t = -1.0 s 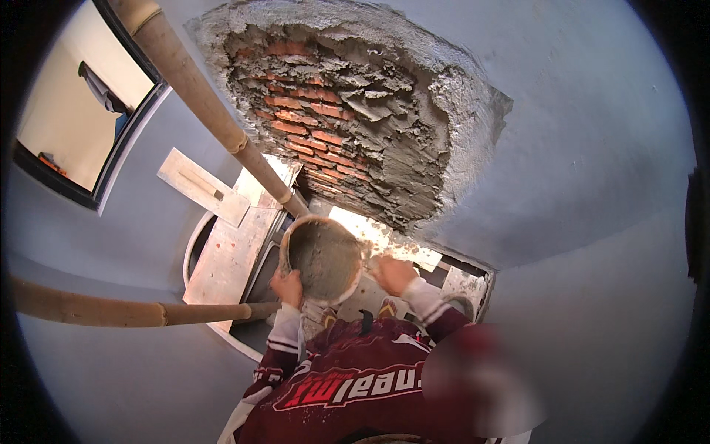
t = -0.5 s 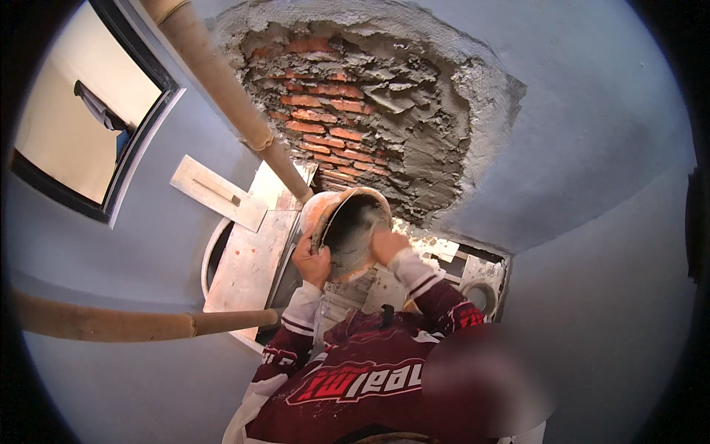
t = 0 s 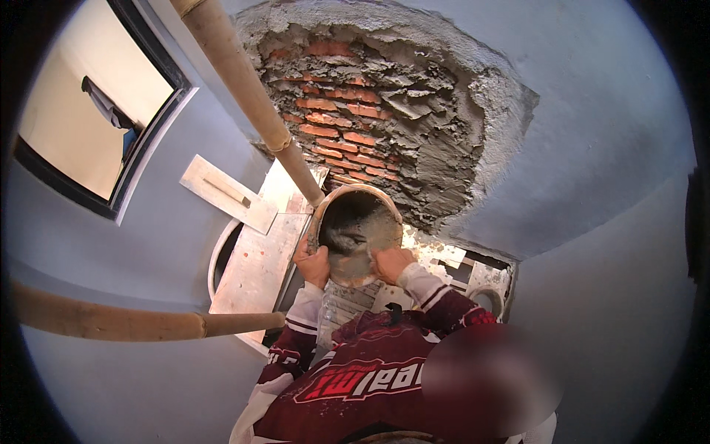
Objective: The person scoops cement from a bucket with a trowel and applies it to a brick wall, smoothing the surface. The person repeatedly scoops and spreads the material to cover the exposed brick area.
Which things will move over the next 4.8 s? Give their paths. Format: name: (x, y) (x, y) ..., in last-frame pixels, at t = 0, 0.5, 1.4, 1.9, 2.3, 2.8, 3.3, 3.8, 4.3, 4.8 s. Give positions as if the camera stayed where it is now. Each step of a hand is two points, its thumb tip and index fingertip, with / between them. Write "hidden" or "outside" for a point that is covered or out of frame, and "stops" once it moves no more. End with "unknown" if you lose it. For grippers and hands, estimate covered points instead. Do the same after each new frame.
orange cement bucket: (356, 235) (352, 229) (350, 232) (353, 238) (346, 235) (351, 241) (351, 227) (355, 232) (376, 265) (396, 272)
metal trowel: (351, 243) (353, 208) (346, 246) (366, 241) (352, 241) (339, 253) (367, 248) (363, 245) (381, 296) (408, 257)
left hand: (322, 247)/(317, 230) (321, 239)/(319, 224) (320, 238)/(315, 223) (338, 256)/(337, 249) (321, 253)/(319, 244) (322, 257)/(319, 240) (338, 251)/(337, 244) (333, 249)/(329, 237) (365, 276)/(361, 264) (377, 285)/(374, 283)
right hand: (369, 264)/(375, 256) (370, 230)/(372, 226) (374, 251)/(375, 246) (372, 256)/(378, 259) (377, 256)/(384, 251) (355, 272)/(360, 277) (382, 255)/(389, 256) (400, 248)/(400, 242) (389, 300)/(391, 303) (426, 273)/(430, 266)

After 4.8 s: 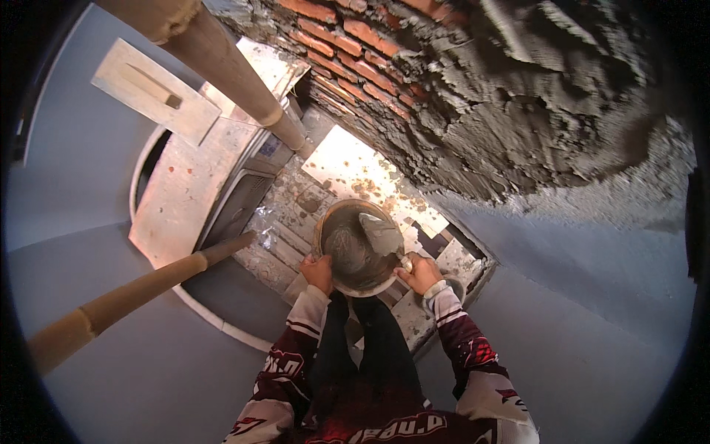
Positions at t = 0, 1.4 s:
orange cement bucket: (358, 248) (323, 213)
metal trowel: (382, 236) (418, 200)
left hand: (327, 257)/(324, 252) (305, 225)/(303, 219)
right hand: (397, 271)/(405, 260) (424, 223)/(431, 218)

